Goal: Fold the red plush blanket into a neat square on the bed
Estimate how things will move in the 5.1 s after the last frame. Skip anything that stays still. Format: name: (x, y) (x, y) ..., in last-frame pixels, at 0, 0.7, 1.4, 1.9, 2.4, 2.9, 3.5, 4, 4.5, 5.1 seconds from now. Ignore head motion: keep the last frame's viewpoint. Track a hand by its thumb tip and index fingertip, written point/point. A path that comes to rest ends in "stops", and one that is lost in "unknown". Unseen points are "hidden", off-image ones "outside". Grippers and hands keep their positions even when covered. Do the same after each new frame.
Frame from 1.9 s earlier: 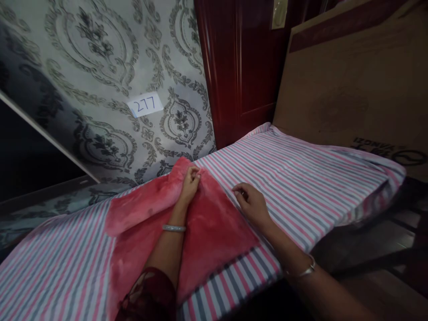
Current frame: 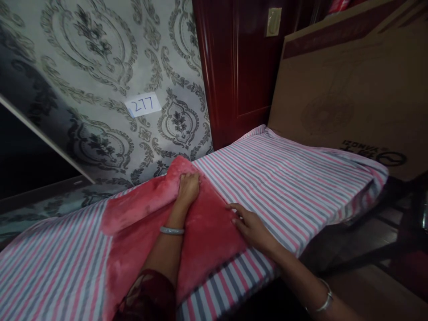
red plush blanket: (174, 237) (171, 235) (170, 231) (171, 242) (173, 238) (175, 234) (173, 241) (169, 250) (170, 250) (176, 246)
left hand: (199, 180)/(199, 178) (183, 171)/(183, 165) (177, 186)/(178, 181) (154, 190)/(151, 179) unknown
right hand: (233, 219)/(224, 210) (206, 234)/(204, 209) stops

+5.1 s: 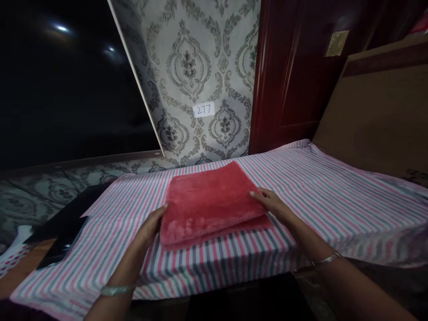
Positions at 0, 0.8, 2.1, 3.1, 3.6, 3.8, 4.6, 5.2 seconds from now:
red plush blanket: (211, 203) (210, 204) (211, 206) (212, 201) (209, 200) (209, 201) (208, 183) (218, 206)
left hand: (170, 202)/(175, 206) (178, 181)/(175, 174) (190, 186)/(183, 182) (216, 220)/(212, 202) (204, 233)/(202, 211) (188, 240)/(189, 217) (157, 197)/(158, 185) (170, 165)/(167, 162)
right hand: (248, 193)/(248, 196) (237, 176)/(235, 168) (218, 184)/(220, 176) (219, 212)/(218, 197) (238, 223)/(235, 205) (249, 231)/(245, 209) (262, 180)/(252, 168) (245, 154)/(243, 153)

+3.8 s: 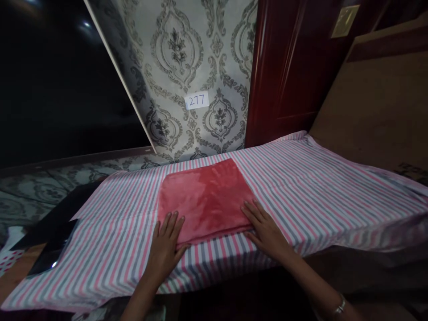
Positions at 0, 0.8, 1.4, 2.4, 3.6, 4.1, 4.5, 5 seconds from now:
red plush blanket: (204, 201) (201, 186) (213, 208) (212, 211) (215, 214) (215, 208) stops
left hand: (183, 241)/(184, 219) (147, 204)/(148, 190) (160, 168)/(157, 164) (202, 183)/(198, 175) (186, 182)/(180, 177) (188, 180)/(181, 175) (209, 213)/(205, 197) (209, 211)/(204, 196)
right hand: (244, 230)/(240, 208) (258, 181)/(248, 168) (240, 153)/(238, 151) (211, 177)/(209, 172) (224, 174)/(224, 170) (221, 173)/(222, 168) (213, 206)/(211, 193) (213, 206)/(211, 193)

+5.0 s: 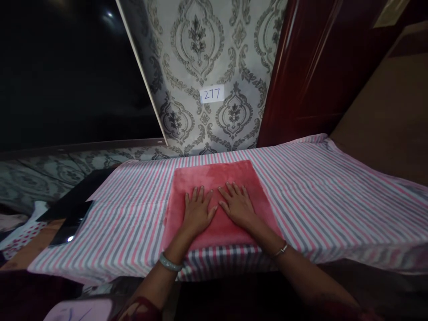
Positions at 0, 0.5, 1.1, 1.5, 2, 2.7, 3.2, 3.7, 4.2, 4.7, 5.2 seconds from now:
left hand: (215, 206)/(212, 191) (201, 227)/(197, 206) (204, 227)/(201, 207) (221, 231)/(220, 211) (220, 230)/(220, 211) (190, 225)/(186, 209) (173, 232)/(167, 232) (167, 232)/(166, 233) (167, 227)/(166, 231) (168, 230)/(166, 227) (170, 234)/(165, 237)
right hand: (220, 201)/(219, 188) (243, 227)/(238, 208) (241, 228)/(237, 209) (228, 229)/(220, 210) (229, 227)/(221, 211) (245, 220)/(239, 203) (265, 223)/(267, 207) (268, 221)/(267, 219) (272, 217)/(275, 225) (281, 221)/(278, 226) (272, 230)/(263, 227)

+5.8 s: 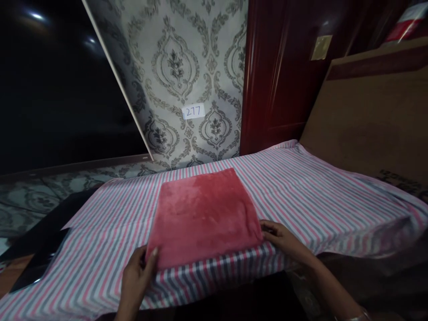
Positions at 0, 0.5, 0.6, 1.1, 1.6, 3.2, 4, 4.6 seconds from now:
left hand: (157, 249)/(154, 254) (153, 238)/(153, 246) (155, 232)/(153, 240) (151, 230)/(154, 238) (153, 220)/(156, 227) (164, 187)/(161, 195) (164, 183)/(161, 188) (193, 201)/(187, 187)
right hand: (258, 233)/(252, 231) (259, 223)/(257, 221) (254, 220)/(252, 216) (252, 212)/(255, 216) (250, 203)/(251, 206) (236, 176)/(235, 185) (228, 174)/(229, 177) (219, 205)/(218, 191)

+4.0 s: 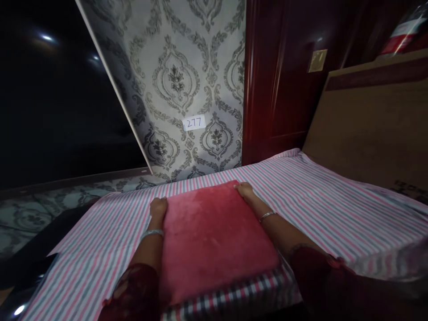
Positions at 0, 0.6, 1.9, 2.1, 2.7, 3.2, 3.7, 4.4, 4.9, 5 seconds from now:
left hand: (164, 198)/(161, 203) (195, 219)/(189, 203) (201, 276)/(201, 247) (194, 281)/(194, 251) (203, 271)/(201, 244) (217, 262)/(208, 237) (215, 261)/(207, 236) (174, 290)/(167, 262) (192, 232)/(187, 213) (197, 220)/(192, 203)
right hand: (232, 187)/(233, 190) (224, 225)/(222, 207) (239, 262)/(232, 236) (246, 265)/(237, 239) (241, 258)/(232, 238) (223, 256)/(216, 236) (222, 255)/(215, 235) (252, 283)/(241, 258) (221, 226)/(217, 209) (214, 217)/(211, 201)

